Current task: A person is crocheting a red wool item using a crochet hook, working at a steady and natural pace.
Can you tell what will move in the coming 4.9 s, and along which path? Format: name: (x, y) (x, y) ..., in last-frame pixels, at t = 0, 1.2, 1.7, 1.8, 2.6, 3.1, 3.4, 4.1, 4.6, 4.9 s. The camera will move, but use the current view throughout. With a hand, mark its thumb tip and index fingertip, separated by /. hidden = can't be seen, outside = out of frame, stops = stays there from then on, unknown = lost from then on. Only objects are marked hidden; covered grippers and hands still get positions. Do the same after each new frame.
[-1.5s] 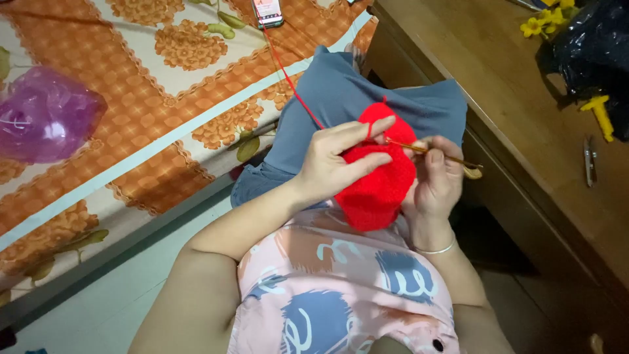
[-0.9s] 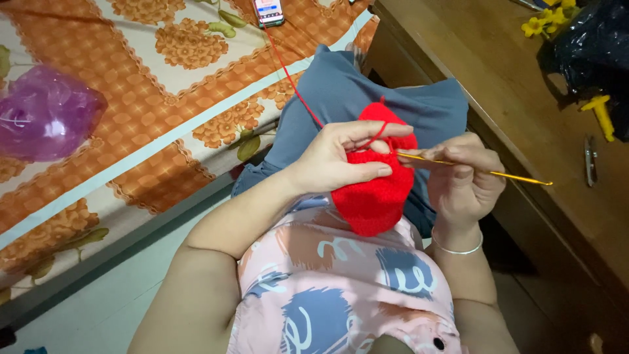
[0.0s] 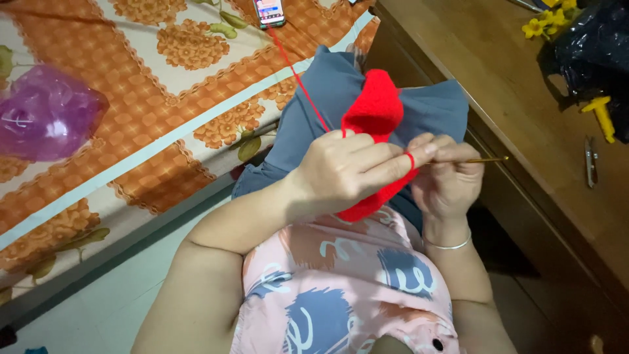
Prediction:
red crocheted wool piece: (376, 133) (374, 176) (376, 178) (376, 178) (376, 177) (368, 175) (371, 177) (376, 177) (371, 156) (373, 160)
gold crochet hook: (457, 161) (433, 142) (457, 157) (459, 157) (434, 194) (431, 199) (449, 187) (441, 164) (442, 202) (443, 188)
left hand: (397, 171)/(416, 161) (382, 165)/(406, 136) (378, 164)/(402, 140) (378, 164)/(402, 141) (386, 159)/(394, 121) (380, 154)/(393, 120) (378, 150)/(400, 123) (383, 153)/(400, 128) (336, 234)/(349, 236) (334, 197)/(353, 199)
right hand: (436, 161)/(437, 159) (423, 140)/(424, 136) (438, 155)/(438, 153) (441, 153)/(440, 150) (404, 170)/(398, 170) (411, 181)/(404, 179) (426, 169)/(419, 170) (418, 153)/(414, 147) (406, 202)/(402, 210) (418, 190)/(410, 188)

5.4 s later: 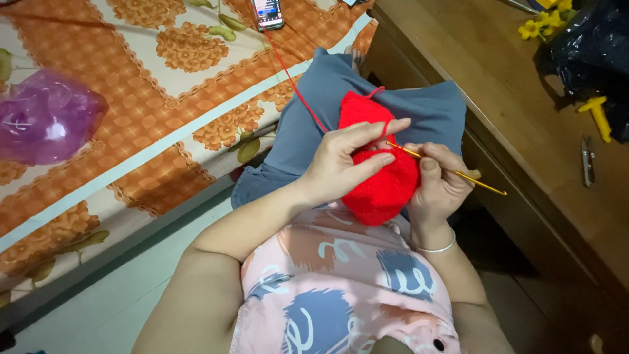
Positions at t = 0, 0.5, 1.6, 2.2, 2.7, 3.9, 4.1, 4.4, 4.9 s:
gold crochet hook: (446, 168) (437, 164) (459, 174) (461, 164) (456, 157) (473, 161) (459, 158) (434, 156) (454, 154)
left hand: (397, 158)/(403, 122) (396, 156)/(400, 139) (388, 163)/(399, 121) (400, 174)/(421, 167) (399, 151)/(420, 133) (400, 158)/(415, 133) (394, 167)/(409, 156) (392, 164)/(400, 123) (390, 165)/(400, 124)
right hand: (424, 157)/(423, 149) (417, 144)/(417, 137) (433, 162)/(428, 158) (449, 166)/(449, 160) (426, 153)/(425, 150) (447, 152)/(450, 151) (440, 152)/(441, 151) (430, 153)/(430, 148) (448, 149)/(441, 137)

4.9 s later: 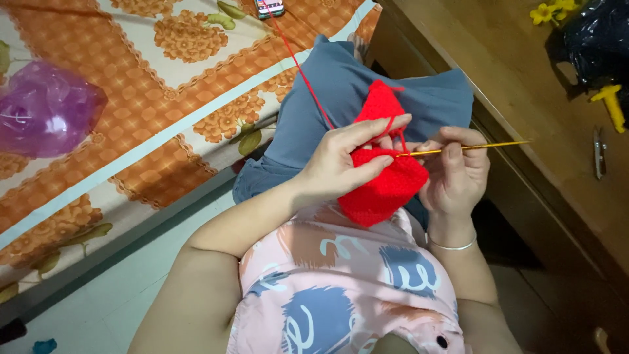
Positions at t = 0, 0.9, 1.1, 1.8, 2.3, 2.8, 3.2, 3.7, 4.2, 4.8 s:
red crocheted wool piece: (383, 177) (379, 177) (374, 173) (376, 174) (386, 175) (381, 175) (377, 178) (375, 180) (386, 188) (387, 190)
gold crochet hook: (462, 148) (439, 192) (419, 189) (463, 175) (444, 141) (457, 165) (473, 174) (482, 168) (464, 164) (456, 167)
left hand: (395, 161)/(405, 118) (396, 150)/(400, 110) (391, 150)/(389, 102) (389, 147)/(401, 115) (395, 157)/(401, 156) (404, 161)/(401, 122) (396, 158)/(404, 133) (389, 165)/(408, 149) (417, 162)/(424, 144) (406, 168)/(408, 153)
right hand: (456, 144)/(448, 131) (411, 166)/(408, 164) (398, 156)/(389, 162) (446, 167)/(439, 158) (436, 136)/(440, 121) (435, 157)/(438, 154) (447, 162)/(442, 158) (461, 163)/(448, 160) (444, 161)/(443, 152) (432, 162)/(431, 154)

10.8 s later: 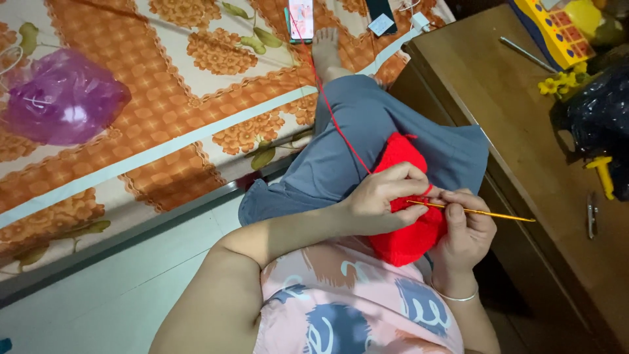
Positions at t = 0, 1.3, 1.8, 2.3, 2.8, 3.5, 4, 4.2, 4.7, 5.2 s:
gold crochet hook: (470, 210) (457, 207) stops
left hand: (427, 209)/(434, 196) (420, 204)/(421, 195) (420, 204)/(420, 196) (417, 205)/(421, 194) (416, 205)/(420, 194) (417, 204)/(421, 193) (416, 205)/(420, 194) stops
right hand: (452, 203)/(443, 197) (440, 201)/(433, 196) stops

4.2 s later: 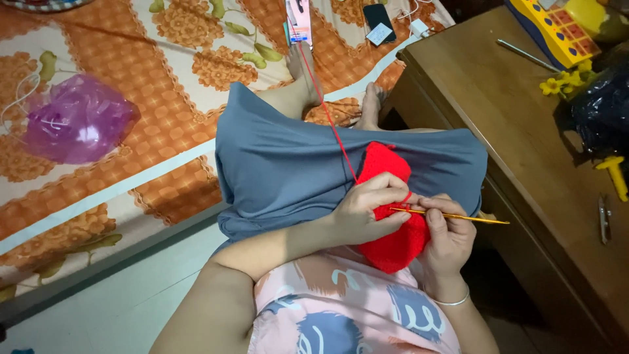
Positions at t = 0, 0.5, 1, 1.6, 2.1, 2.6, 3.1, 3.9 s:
red crocheted wool piece: (392, 232) (391, 233) (391, 233) (390, 233) (389, 233) (394, 227) (395, 213) (392, 217)
gold crochet hook: (449, 215) (448, 216) (448, 217) (448, 216) (447, 215) (462, 214) (453, 191) (439, 200)
left hand: (407, 213)/(410, 202) (408, 213)/(410, 203) (409, 214)/(408, 205) (409, 214)/(409, 205) (407, 214)/(408, 203) (420, 209)/(426, 195) (420, 197)/(430, 183) (403, 211)/(422, 171)
right hand: (433, 209)/(424, 204) (430, 210)/(422, 205) (432, 210)/(423, 206) (431, 211)/(422, 205) (430, 210)/(421, 206) (437, 205)/(435, 201) (436, 186)/(432, 185) (439, 196)/(429, 198)

